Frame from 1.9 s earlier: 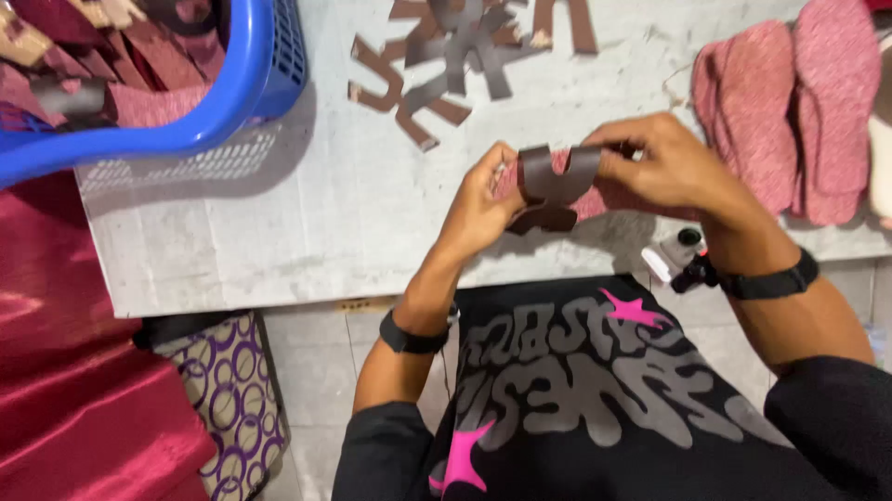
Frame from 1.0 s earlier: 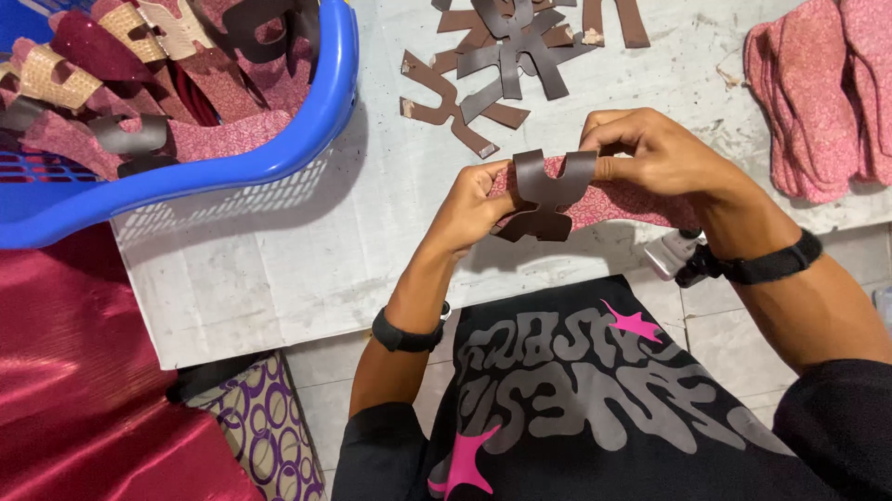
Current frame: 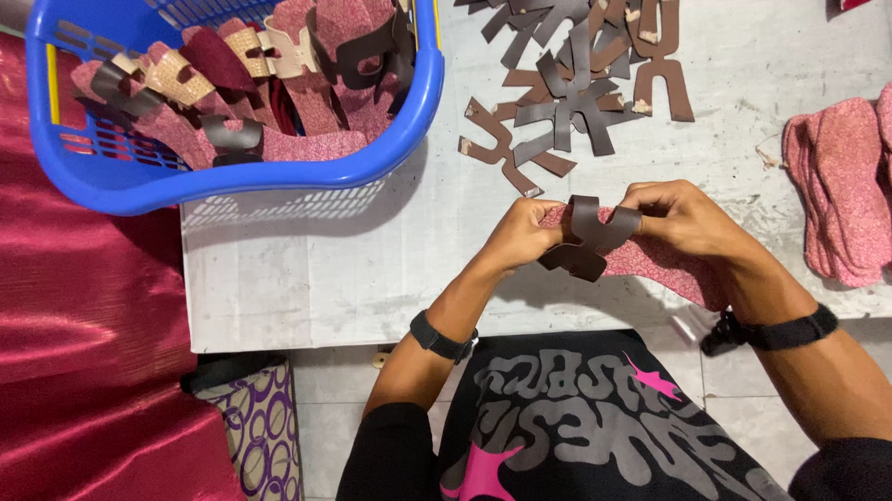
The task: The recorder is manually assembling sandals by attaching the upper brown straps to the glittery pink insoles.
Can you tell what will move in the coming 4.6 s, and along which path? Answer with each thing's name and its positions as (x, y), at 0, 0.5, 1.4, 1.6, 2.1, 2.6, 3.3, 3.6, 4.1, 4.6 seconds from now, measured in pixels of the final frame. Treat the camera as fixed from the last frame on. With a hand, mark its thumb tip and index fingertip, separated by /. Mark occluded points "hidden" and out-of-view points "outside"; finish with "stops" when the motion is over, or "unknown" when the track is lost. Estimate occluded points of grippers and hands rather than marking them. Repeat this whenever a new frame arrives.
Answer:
pink insole with dark brown strap: (627, 253) (627, 256) (616, 256) (617, 255) (660, 261) (764, 272) (766, 260) (669, 233) (509, 180) (480, 145)
left hand: (572, 234)/(583, 221) (576, 229)/(584, 218) (559, 228)/(574, 222) (566, 226)/(578, 222) (609, 230)/(626, 223) (697, 229)/(695, 239) (684, 224)/(687, 223) (604, 202)/(600, 194) (444, 160)/(448, 144) (407, 126)/(420, 108)
right hand: (620, 225)/(617, 228) (615, 218)/(642, 240) (612, 233)/(614, 236) (619, 234)/(631, 240) (651, 234)/(666, 248) (750, 236)/(757, 252) (748, 238)/(754, 233) (659, 205)/(673, 202) (509, 147)/(516, 154) (477, 112)/(486, 117)

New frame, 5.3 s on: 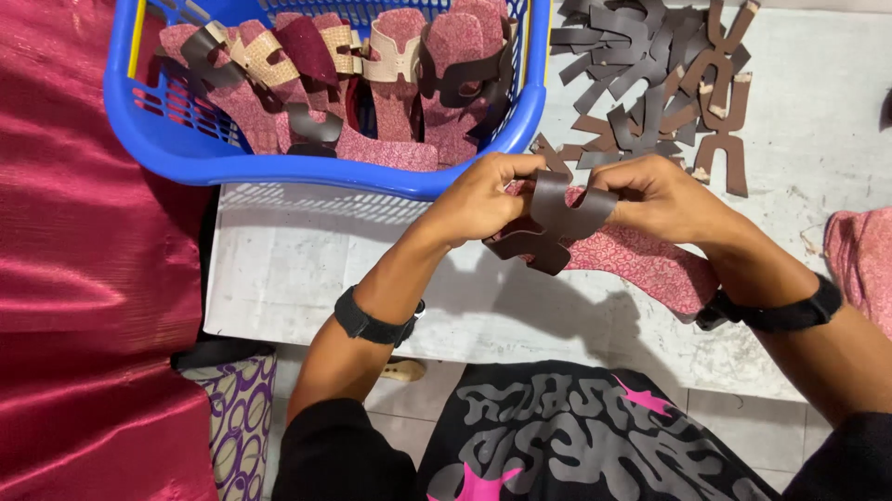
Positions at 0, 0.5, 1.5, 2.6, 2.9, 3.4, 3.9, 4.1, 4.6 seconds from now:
pink insole with dark brown strap: (606, 244) (613, 266) (609, 286) (617, 286) (618, 291) (623, 301) (625, 313) stops
left hand: (545, 206)/(559, 195) (550, 221)/(552, 222) (549, 261)/(552, 264) (567, 276)/(567, 277) (566, 280)/(569, 278) (554, 269)/(550, 269) (564, 289)/(561, 285) (564, 287)/(575, 283) (564, 284)/(574, 281)
right hand: (589, 215)/(604, 219) (599, 231)/(611, 241) (601, 261)/(599, 268) (613, 267)/(612, 268) (608, 274)/(616, 274) (616, 274)/(613, 280) (620, 289)/(621, 301) (622, 293)/(618, 296) (617, 286)/(614, 293)

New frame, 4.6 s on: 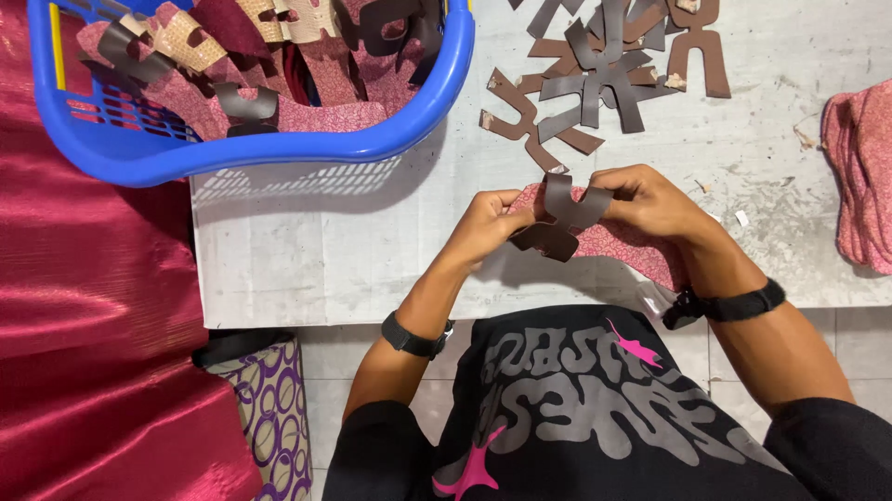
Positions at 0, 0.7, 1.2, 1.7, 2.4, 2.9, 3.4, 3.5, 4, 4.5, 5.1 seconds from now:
pink insole with dark brown strap: (596, 232) (590, 233) (590, 237) (592, 237) (575, 233) (526, 187) (364, 103) (325, 84) (320, 105) (335, 120) (319, 116)
left hand: (533, 215)/(545, 211) (540, 224)/(540, 229) (542, 234)/(542, 234) (543, 231)/(539, 236) (518, 212)/(515, 232) (446, 193)/(461, 181) (213, 105)/(226, 69) (166, 93)/(177, 56) (219, 97)/(224, 79) (254, 112)/(250, 102) (231, 99)/(215, 88)
right hand: (590, 207)/(588, 216) (580, 212)/(579, 225) (580, 216)/(583, 230) (579, 212)/(584, 222) (567, 208)/(564, 217) (511, 173)/(519, 173) (314, 73)/(302, 63) (255, 47)/(243, 33) (285, 64)/(272, 64) (303, 81)/(303, 76) (308, 89)/(311, 90)

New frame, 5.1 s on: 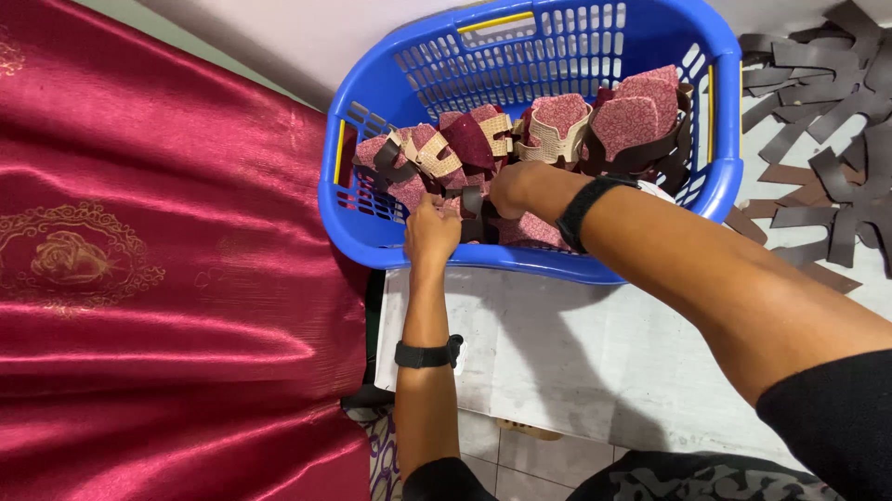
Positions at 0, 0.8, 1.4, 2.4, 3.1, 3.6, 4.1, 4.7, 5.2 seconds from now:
pink insole with dark brown strap: (505, 223) (519, 240) (502, 232) stops
left hand: (452, 212)/(439, 201) (493, 255)/(486, 239) (707, 353)/(713, 346) outside outside outside outside outside outside
right hand: (514, 207)/(512, 205) (580, 184)/(554, 165) outside outside outside outside outside outside outside

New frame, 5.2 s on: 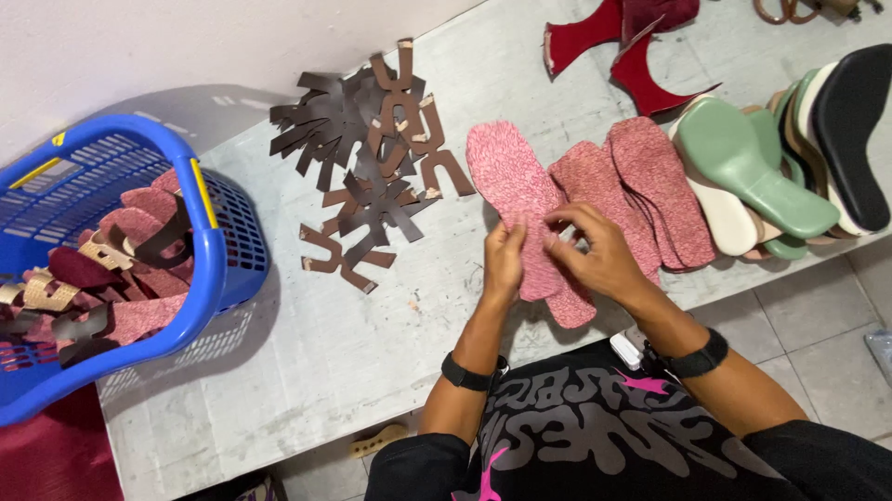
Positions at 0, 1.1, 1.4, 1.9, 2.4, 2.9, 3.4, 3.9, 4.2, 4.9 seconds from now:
glittery pink insole: (516, 216) (441, 256) (386, 295) (324, 331) (317, 321) (329, 316) (340, 310) (337, 317) (336, 309) (320, 277)
glittery pink insole: (520, 206) (651, 159) (628, 172) (592, 188) (592, 188) (592, 188) (592, 188) (592, 188) hidden hidden
dark brown H-shaped strap: (376, 203) (376, 203) (376, 203) (376, 203) (364, 198) (372, 208) (392, 215) (397, 196) (381, 197) (381, 197)
left hand: (520, 218)/(534, 216) (443, 259)/(456, 257) (390, 297)/(403, 290) (327, 331)/(340, 319) (321, 323)/(334, 314) (332, 318)/(343, 310) (343, 312)/(354, 303) (341, 319)/(351, 312) (340, 310)/(352, 304) (322, 276)/(337, 274)
right hand: (542, 251)/(541, 223) (669, 202)/(667, 183) (593, 192)/(593, 177) (399, 202)/(399, 196) (363, 228)/(384, 200) (382, 226)/(388, 207) (411, 205)/(421, 221) (424, 155)/(429, 144) (372, 141)/(374, 136) (338, 133)/(322, 93)

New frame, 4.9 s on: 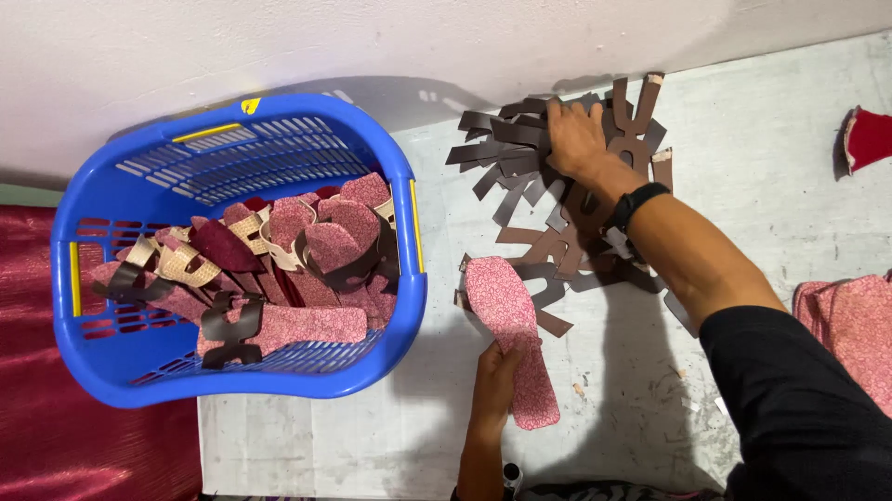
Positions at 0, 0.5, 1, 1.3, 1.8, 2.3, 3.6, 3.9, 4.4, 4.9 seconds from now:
glittery pink insole: (513, 338) (513, 346) (513, 350) (507, 353) (506, 356) (508, 355) (502, 351) (509, 351) (511, 350) (506, 355)
brown H-shaped strap with glued tips: (557, 150) (517, 178) (478, 229) stops
brown H-shaped leather strap: hidden hidden hidden hidden hidden (630, 192) (555, 133) (491, 209) (491, 209) (489, 226)
left hand: (520, 341)/(532, 340) (522, 351)/(531, 347) (522, 355)/(531, 353) (516, 357)/(524, 353) (514, 360)/(525, 354) (516, 359)/(527, 353) (508, 354)/(519, 348) (517, 354)/(528, 348) stops
right hand: (554, 158)/(555, 107) (524, 171)/(516, 154) (561, 185)/(549, 177) (563, 178)/(556, 154) (568, 192)/(566, 184) (639, 174)/(645, 171) (566, 119)/(570, 107) (593, 216)/(567, 183) (581, 196)/(564, 188) (538, 202)/(505, 210)

